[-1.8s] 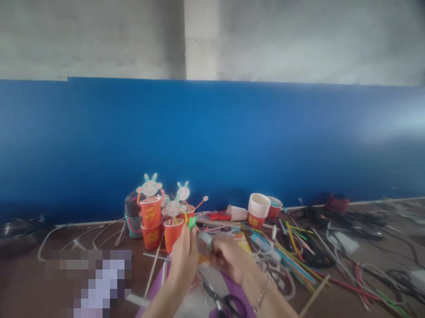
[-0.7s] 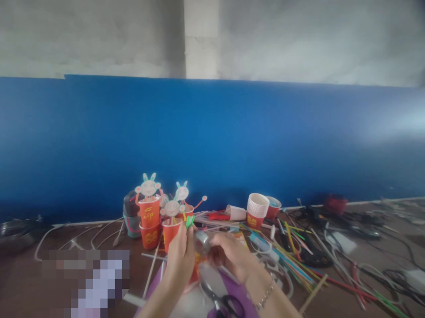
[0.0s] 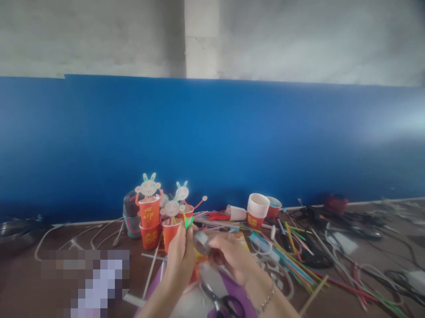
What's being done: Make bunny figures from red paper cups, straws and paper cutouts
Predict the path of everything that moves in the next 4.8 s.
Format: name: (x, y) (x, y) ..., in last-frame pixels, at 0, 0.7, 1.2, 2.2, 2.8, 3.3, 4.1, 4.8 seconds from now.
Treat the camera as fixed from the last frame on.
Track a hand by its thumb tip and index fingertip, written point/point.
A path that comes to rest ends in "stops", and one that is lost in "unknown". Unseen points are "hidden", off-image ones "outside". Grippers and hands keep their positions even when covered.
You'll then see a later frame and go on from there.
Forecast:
bunch of green straws: (188, 224) (188, 226) (187, 226) (188, 229) (187, 229) (189, 224) (196, 232) (195, 231)
roll of clear tape: (203, 243) (203, 243) (203, 243) (203, 244) (203, 243) (205, 238) (212, 232) (210, 237)
left hand: (190, 229)/(196, 230) (192, 230)/(198, 231) (189, 230)/(196, 231) (189, 232)/(197, 231) (188, 232)/(195, 231) (191, 226)/(196, 223) (202, 231)/(203, 232) (206, 233)/(204, 238)
right hand: (210, 243)/(203, 248) (208, 243)/(200, 246) (214, 246)/(202, 246) (211, 245)/(200, 246) (215, 248)/(202, 247) (203, 246)/(204, 250) (206, 237)/(221, 249) (206, 245)/(209, 242)

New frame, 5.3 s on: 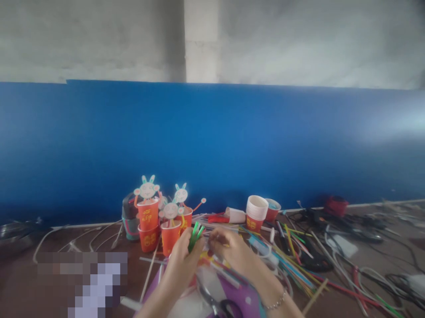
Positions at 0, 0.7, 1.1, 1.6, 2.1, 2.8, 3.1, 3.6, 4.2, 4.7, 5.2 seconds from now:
bunch of green straws: (195, 236) (199, 235) (206, 239) (206, 241) (208, 240) (208, 246) (209, 243) (206, 250) (201, 259) (215, 256) (214, 256)
left hand: (204, 236)/(203, 239) (208, 237)/(208, 251) (212, 239)/(211, 253) (216, 242)/(212, 257) (209, 237)/(212, 238) (212, 238)/(212, 246) (213, 237)/(212, 243) (214, 238)/(213, 246) (212, 242)/(212, 254) (214, 257)/(214, 267) unknown

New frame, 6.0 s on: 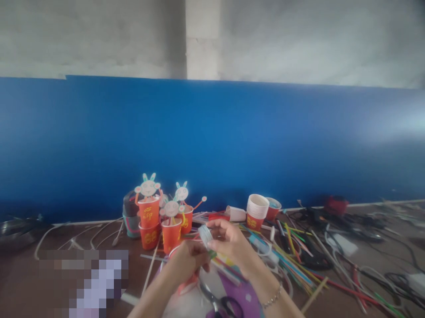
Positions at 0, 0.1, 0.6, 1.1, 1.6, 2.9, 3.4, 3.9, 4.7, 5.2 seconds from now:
bunch of green straws: (212, 255) (212, 255) (207, 243) (202, 231) (202, 231) (194, 261) (198, 260) (207, 236) (199, 266) (197, 263)
roll of clear tape: (206, 237) (206, 237) (205, 238) (208, 239) (213, 240) (213, 241) (217, 242) (218, 240) (214, 243) (216, 237)
left hand: (211, 256)/(208, 267) (213, 254)/(207, 266) (208, 243)/(204, 252) (204, 231)/(205, 237) (206, 231)/(207, 233) (205, 230)/(203, 238) (207, 234)/(207, 233) (210, 241)/(213, 229) (211, 236)/(212, 238) (207, 231)/(209, 240)
right hand: (209, 245)/(206, 227) (208, 243)/(206, 225) (205, 250)/(201, 222) (212, 249)/(206, 225) (215, 244)/(209, 229) (213, 245)/(202, 229) (213, 240)/(205, 233) (213, 234)/(208, 228) (206, 250)/(205, 228) (217, 242)/(211, 234)

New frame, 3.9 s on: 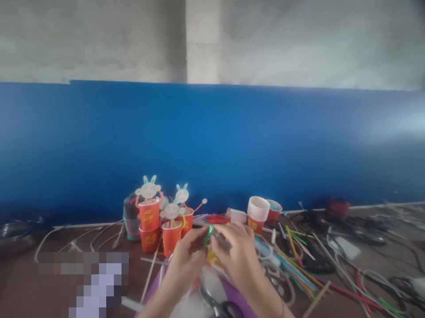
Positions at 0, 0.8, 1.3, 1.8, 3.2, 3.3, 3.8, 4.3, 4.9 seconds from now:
bunch of green straws: (207, 238) (199, 269) (197, 266) (203, 264) (198, 262) (197, 262) (201, 271) (196, 264) (198, 261)
roll of clear tape: (219, 243) (215, 245) (216, 240) (219, 242) (212, 249) (216, 250) (219, 247) (213, 240) (217, 241)
left hand: (211, 243)/(213, 231) (212, 239)/(212, 240) (208, 234)/(209, 242) (210, 235)/(208, 247) (203, 234)/(203, 244) (202, 233)/(203, 242) (209, 237)/(208, 242) (207, 235)/(208, 235) (203, 230)/(202, 241)
right hand: (214, 237)/(209, 230) (206, 253)/(206, 231) (217, 244)/(211, 236) (214, 243)/(209, 240) (212, 254)/(204, 236) (214, 250)/(206, 233) (214, 246)/(208, 244) (206, 245)/(205, 232) (216, 243)/(209, 228)

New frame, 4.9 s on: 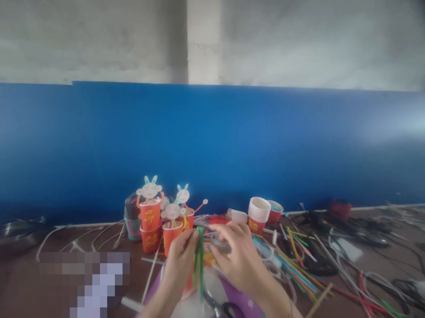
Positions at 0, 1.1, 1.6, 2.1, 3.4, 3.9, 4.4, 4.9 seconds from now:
bunch of green straws: (199, 261) (207, 273) (213, 268) (210, 273) (211, 280) (213, 275) (208, 270) (207, 270)
roll of clear tape: (218, 242) (212, 243) (211, 243) (213, 238) (222, 239) (221, 252) (219, 266) (218, 283)
black-handled scissors: (220, 308) (220, 308) (220, 308) (235, 289) (223, 263) (230, 275) hidden hidden
left hand: (204, 231)/(202, 242) (206, 236)/(204, 245) (204, 234)/(201, 240) (198, 234)/(200, 236) (207, 237)/(209, 238) stops
right hand: (216, 243)/(210, 229) (215, 239)/(210, 241) unknown

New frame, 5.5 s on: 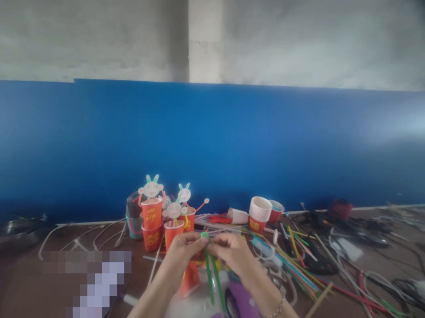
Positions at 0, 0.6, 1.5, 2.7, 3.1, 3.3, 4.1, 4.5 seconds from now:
bunch of green straws: (212, 271) (207, 258) (207, 256) (213, 273) (222, 241) (224, 239) (227, 256) (222, 250)
left hand: (211, 238)/(210, 248) (204, 230)/(203, 241) (205, 234)/(202, 238) (213, 241)/(208, 245) (187, 256)/(185, 242) (194, 249)/(193, 245) (207, 253)/(221, 260) (210, 240)/(208, 220)
right hand: (203, 245)/(208, 254) (203, 259)/(205, 259) (203, 256)/(208, 259) (210, 252)/(211, 252) (227, 224)/(227, 227) (230, 219)/(229, 223) (223, 246)/(222, 243) (220, 235)/(221, 235)

